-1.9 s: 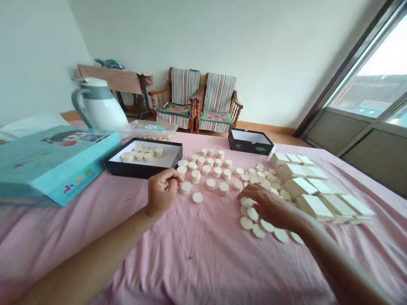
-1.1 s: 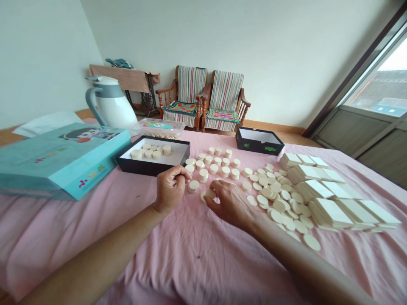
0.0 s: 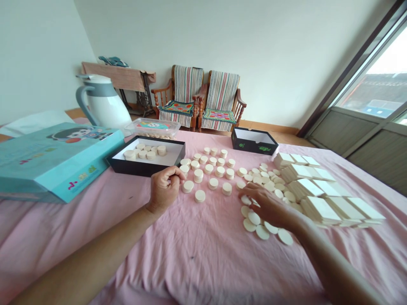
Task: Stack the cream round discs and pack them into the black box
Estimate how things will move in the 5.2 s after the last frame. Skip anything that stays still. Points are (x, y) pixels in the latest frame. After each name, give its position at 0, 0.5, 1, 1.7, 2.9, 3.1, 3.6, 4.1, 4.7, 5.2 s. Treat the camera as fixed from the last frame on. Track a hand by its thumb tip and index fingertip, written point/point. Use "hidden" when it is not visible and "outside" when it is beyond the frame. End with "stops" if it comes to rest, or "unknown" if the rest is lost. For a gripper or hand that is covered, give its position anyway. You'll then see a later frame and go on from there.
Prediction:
cream round disc: (246, 200) (213, 192) (200, 193) stops
cream round disc: hidden hidden hidden (253, 218) (254, 217) (249, 216) (212, 198) stops
cream round disc: hidden hidden hidden (249, 225) (249, 225) (249, 225) (249, 225) (249, 225) (250, 213) (245, 205)
right hand: (255, 204)/(240, 200) (214, 194)/(213, 194) (202, 198)/(199, 191) (263, 202)/(251, 197) (266, 222)/(249, 221) (258, 221)/(247, 218) (215, 203)/(216, 200) (228, 202)/(224, 199) (256, 218)/(246, 211) (242, 205)/(250, 209)

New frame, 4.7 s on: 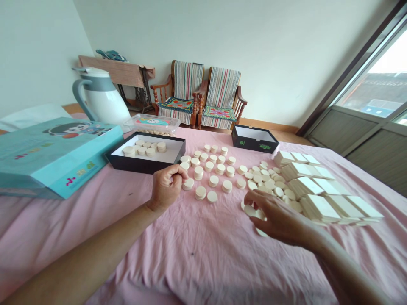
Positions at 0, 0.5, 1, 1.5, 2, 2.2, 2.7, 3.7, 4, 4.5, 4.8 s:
cream round disc: (250, 210) (245, 203) (246, 205) (236, 199) (211, 194) stops
right hand: (256, 215)/(247, 209) (243, 202)/(250, 207) (249, 208)/(245, 205) (238, 204)/(234, 194) (212, 199)/(211, 190) (227, 202)/(222, 194) (263, 234)/(256, 199) (264, 185)/(248, 180) (265, 185)/(253, 178) (255, 184)/(243, 177) (253, 184)/(246, 178)

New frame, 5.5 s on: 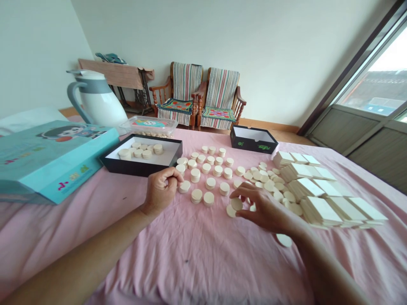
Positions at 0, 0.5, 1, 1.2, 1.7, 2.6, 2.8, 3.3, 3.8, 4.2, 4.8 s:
cream round disc: (236, 203) (232, 210) (228, 202) (224, 203) (223, 205) (223, 205) (223, 205) (223, 205) (223, 205) (223, 205) hidden
cream round disc: hidden hidden hidden hidden hidden (245, 182) (245, 182) (254, 182) (247, 193) (247, 194) (223, 203)
right hand: (238, 212)/(231, 202) (242, 217)/(228, 210) (235, 210)/(232, 203) (230, 210)/(228, 203) (243, 191)/(237, 188) (249, 184)/(241, 179) (247, 184)/(241, 179) (254, 185)/(250, 180) (244, 197)/(249, 195) (247, 197)/(245, 192) (223, 209)/(225, 202)

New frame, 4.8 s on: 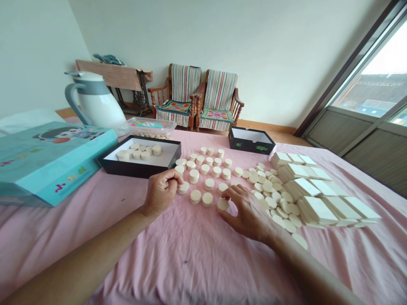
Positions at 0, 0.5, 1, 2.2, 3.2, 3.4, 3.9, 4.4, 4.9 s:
cream round disc: hidden hidden hidden hidden (245, 197) (245, 197) (244, 196) (235, 184) (233, 185)
right hand: (223, 209)/(224, 202) (236, 189)/(230, 180) (234, 187)/(230, 180) (236, 189)/(232, 181) (246, 195)/(244, 195) (247, 194)/(244, 190) (251, 201)/(242, 195) (236, 186)/(238, 185) (253, 177)/(252, 178)

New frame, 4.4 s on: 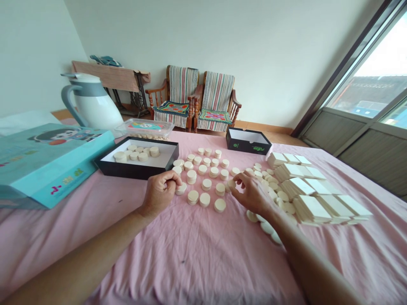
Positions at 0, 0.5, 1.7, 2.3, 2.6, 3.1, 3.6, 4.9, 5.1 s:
cream round disc: hidden hidden (256, 182) (239, 185) (239, 186) (239, 186) (239, 186) hidden hidden
cream round disc: hidden hidden hidden hidden (250, 203) (248, 197) (246, 183) (239, 185) (239, 185)
cream round disc: hidden hidden hidden hidden hidden hidden hidden (257, 203) (249, 187)
right hand: (232, 186)/(234, 184) (249, 177)/(248, 178) (255, 185)/(252, 181) (240, 187)/(237, 183) (252, 195)/(250, 193) (256, 199)/(245, 192) (249, 189)/(243, 183) (263, 207)/(256, 202) (253, 191)/(246, 186)

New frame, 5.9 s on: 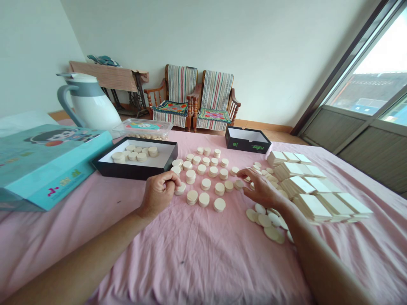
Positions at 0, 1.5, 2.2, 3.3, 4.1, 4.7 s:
cream round disc: (260, 208) (262, 207) (254, 192) (239, 182) stops
cream round disc: (252, 215) (252, 215) (252, 215) (252, 215) (252, 214) (236, 202)
left hand: (170, 184)/(178, 188) (170, 183)/(179, 188) (170, 184)/(179, 188) (171, 184)/(179, 188) (170, 183)/(179, 188) (205, 219)/(202, 232)
right hand: (248, 187)/(237, 177) (268, 211)/(259, 206) (258, 196)/(252, 191) (239, 188)/(233, 176) (256, 217)/(253, 213) (235, 203)/(236, 201)

